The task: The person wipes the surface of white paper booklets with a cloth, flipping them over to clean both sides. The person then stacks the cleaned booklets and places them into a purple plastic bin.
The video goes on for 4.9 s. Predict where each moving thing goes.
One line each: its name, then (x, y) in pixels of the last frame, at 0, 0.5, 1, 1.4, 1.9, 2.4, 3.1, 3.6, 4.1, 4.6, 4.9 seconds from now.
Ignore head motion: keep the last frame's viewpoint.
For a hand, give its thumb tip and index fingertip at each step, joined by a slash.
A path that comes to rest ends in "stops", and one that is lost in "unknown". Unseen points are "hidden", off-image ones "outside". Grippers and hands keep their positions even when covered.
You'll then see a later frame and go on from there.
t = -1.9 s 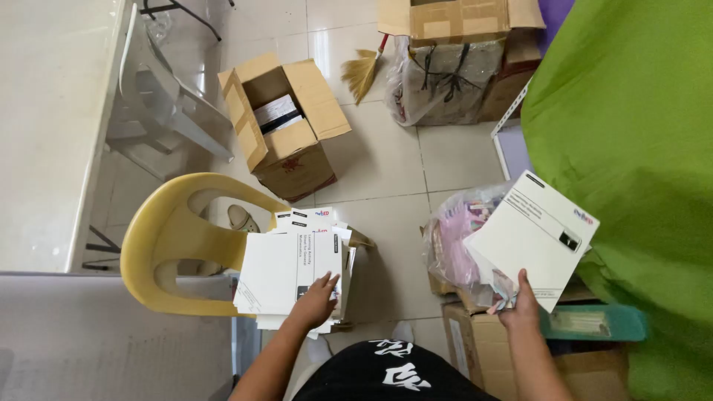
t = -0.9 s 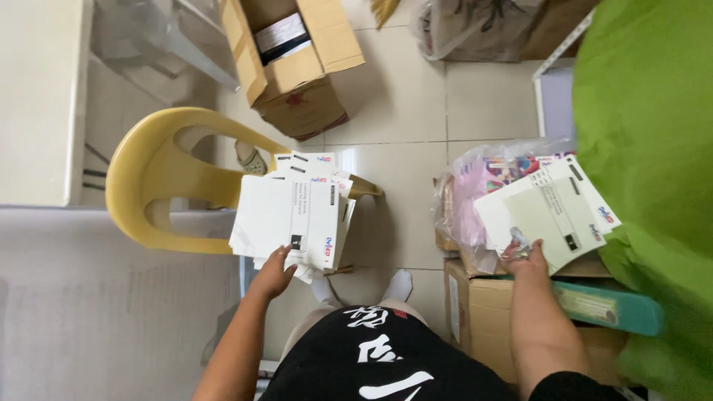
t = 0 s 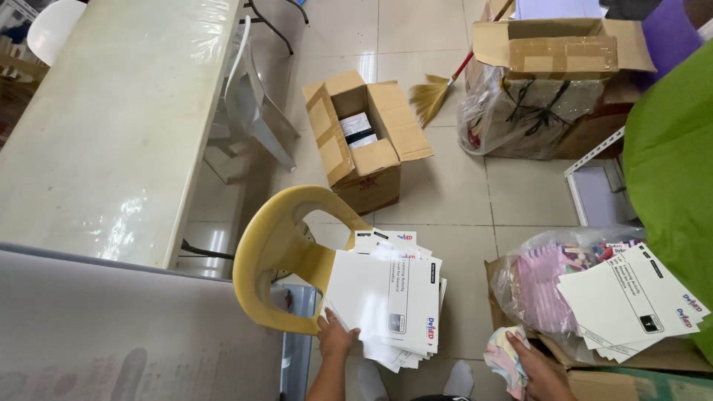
pastel pink and blue cloth: (506, 359) (514, 357) (504, 363) (522, 329) (548, 279) (458, 278) (485, 259) (470, 278) (465, 294) (455, 297) (478, 262)
white DepEd booklet: (379, 299) (381, 304) (405, 317) (467, 324) (465, 307) (490, 275) (470, 267) (467, 280) (471, 284) (469, 283) (485, 297)
left hand: (359, 332)/(325, 311) (336, 328)/(328, 322) (345, 319)/(341, 314) (382, 325)/(378, 316) (397, 308)/(393, 280) (420, 287)/(417, 264) (396, 264)/(400, 251) (388, 270)/(399, 257) (389, 271)/(403, 257) (390, 272)/(404, 263) (406, 277)/(418, 267)
right hand: (509, 335)/(498, 340) (513, 334)/(507, 338) (516, 333)/(498, 337) (543, 317)/(523, 308) (530, 285)/(527, 272) (453, 313)/(442, 282) (456, 289)/(456, 250) (447, 311)/(443, 274) (442, 322)/(437, 282) (432, 326)/(424, 288) (452, 271)/(464, 234)

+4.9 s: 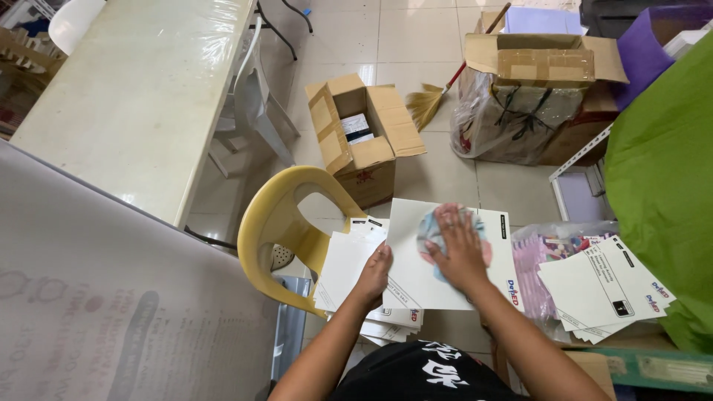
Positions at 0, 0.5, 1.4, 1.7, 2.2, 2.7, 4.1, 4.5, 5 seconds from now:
pastel pink and blue cloth: (451, 234) (453, 237) (434, 248) (444, 256) (477, 253) (524, 222) (518, 250) (529, 250) (436, 241)
white DepEd booklet: (451, 256) (448, 255) (432, 243) (419, 241) (426, 253) (441, 260) (443, 255) (447, 253) (449, 253)
left hand: (387, 246)/(398, 240) (382, 244)/(398, 240) (360, 237)/(379, 235) (349, 237)/(369, 235) (368, 240)/(356, 221) (390, 260)/(388, 238) (381, 268)/(370, 227) (380, 257)/(371, 225) (402, 253)/(399, 227)
right hand: (428, 242)/(439, 209) (429, 245)/(442, 213) (415, 268)/(411, 236) (426, 289)/(420, 247) (490, 267)/(473, 244) (529, 240)/(537, 219) (510, 248)/(515, 233) (524, 246)/(536, 232) (418, 274)/(421, 242)

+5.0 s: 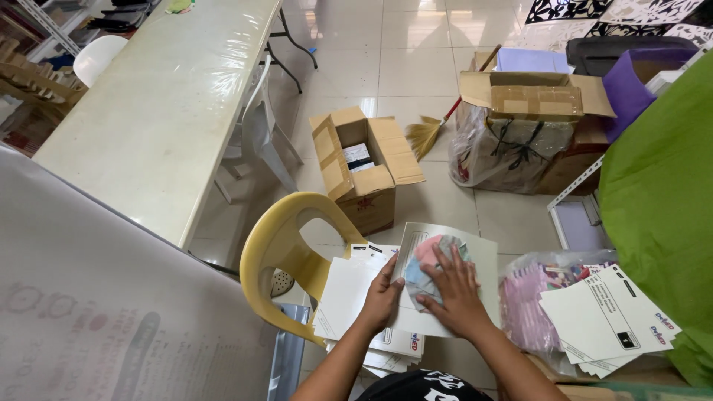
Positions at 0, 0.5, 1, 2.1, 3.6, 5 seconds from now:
pastel pink and blue cloth: (435, 267) (410, 281) hidden (504, 290) (425, 261) (443, 268)
white DepEd booklet: (448, 281) (407, 261) (435, 271) (435, 304) (456, 278) (438, 278)
left hand: (401, 280)/(399, 254) (397, 280)/(389, 249) (413, 269)/(410, 241) (370, 302)/(369, 278) (400, 289)/(401, 266) (380, 283)/(382, 262)
right hand: (418, 300)/(420, 269) (400, 301)/(405, 263) (458, 268)/(440, 268) (516, 299)/(507, 290) (412, 271)/(423, 239) (429, 296)/(428, 263)

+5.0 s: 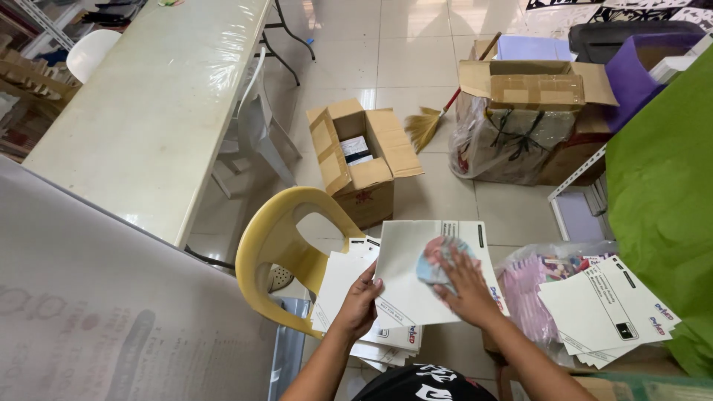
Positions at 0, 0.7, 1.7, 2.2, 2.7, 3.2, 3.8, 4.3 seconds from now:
pastel pink and blue cloth: (443, 262) (441, 256) (479, 251) (445, 293) (412, 333) (459, 364) (510, 394) (552, 378)
white DepEd booklet: (439, 273) (459, 280) (432, 275) (416, 263) (402, 272) (433, 299) (516, 309) (566, 307)
left hand: (380, 279)/(382, 258) (395, 285)/(397, 263) (364, 281)/(368, 259) (360, 300)/(350, 277) (364, 315)/(349, 294) (380, 318)/(377, 298) (470, 309)/(478, 296) (523, 294)/(522, 284)
right hand: (430, 291)/(429, 257) (429, 273)/(435, 238) (472, 260)/(490, 232) (443, 264)/(421, 262) (403, 315)/(404, 303) (457, 340)/(459, 332) (516, 373)/(524, 366) (563, 364)/(566, 362)

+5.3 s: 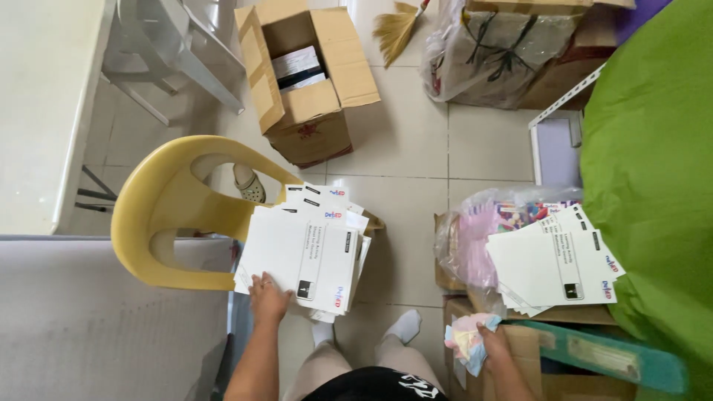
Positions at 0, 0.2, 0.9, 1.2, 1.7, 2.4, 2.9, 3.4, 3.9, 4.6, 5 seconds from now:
pastel pink and blue cloth: (470, 340) (443, 333) (377, 314) (385, 303) (286, 272) (339, 253) (327, 266) (319, 278) (301, 279) (346, 280) (302, 276)
white DepEd booklet: (296, 258) (296, 258) (308, 268) (310, 262) (351, 263) (333, 260) (338, 254) (345, 258) (352, 256) (341, 254) (361, 265)
left hand: (290, 289)/(262, 269) (289, 284)/(252, 261) (269, 284)/(248, 273) (262, 279)/(259, 259) (276, 283)/(285, 255) (260, 278)/(269, 254) (254, 262)/(272, 245) (263, 262)/(280, 248) (271, 258)/(287, 245) (263, 260)/(281, 246) (284, 265)/(300, 251)
right hand: (477, 319)/(475, 315) (451, 315)/(454, 310) (382, 299)/(385, 291) (409, 284)/(395, 280) (276, 295)/(274, 266) (325, 275)/(333, 243) (311, 291)/(320, 254) (304, 306)/(312, 267) (287, 304)/(289, 267) (329, 300)/(337, 263) (285, 302)/(291, 264)

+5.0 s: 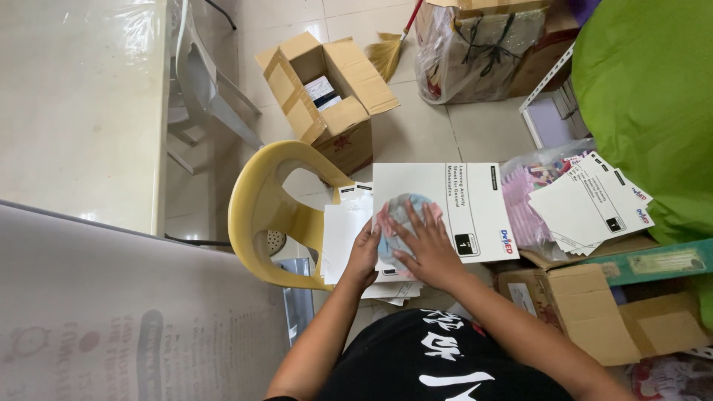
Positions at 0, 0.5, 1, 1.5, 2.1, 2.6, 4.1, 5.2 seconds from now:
pastel pink and blue cloth: (404, 226) (418, 208) (452, 200) (451, 215) (432, 254) (494, 221) (444, 202) (433, 226)
white DepEd booklet: (443, 214) (446, 217) (434, 222) (406, 216) (422, 236) (441, 233) (448, 235) (409, 223)
left hand: (380, 227)/(387, 213) (379, 225)/(387, 214) (368, 229)/(377, 218) (348, 227)/(357, 215) (371, 227)/(368, 221) (395, 257)/(394, 233) (382, 232)/(379, 204) (347, 226)/(342, 204)
right hand: (395, 254)/(391, 219) (404, 230)/(412, 193) (435, 218)/(443, 182) (437, 235)/(442, 204) (461, 266)/(437, 249) (495, 240)/(490, 216) (427, 217)/(448, 186) (426, 250)/(421, 218)

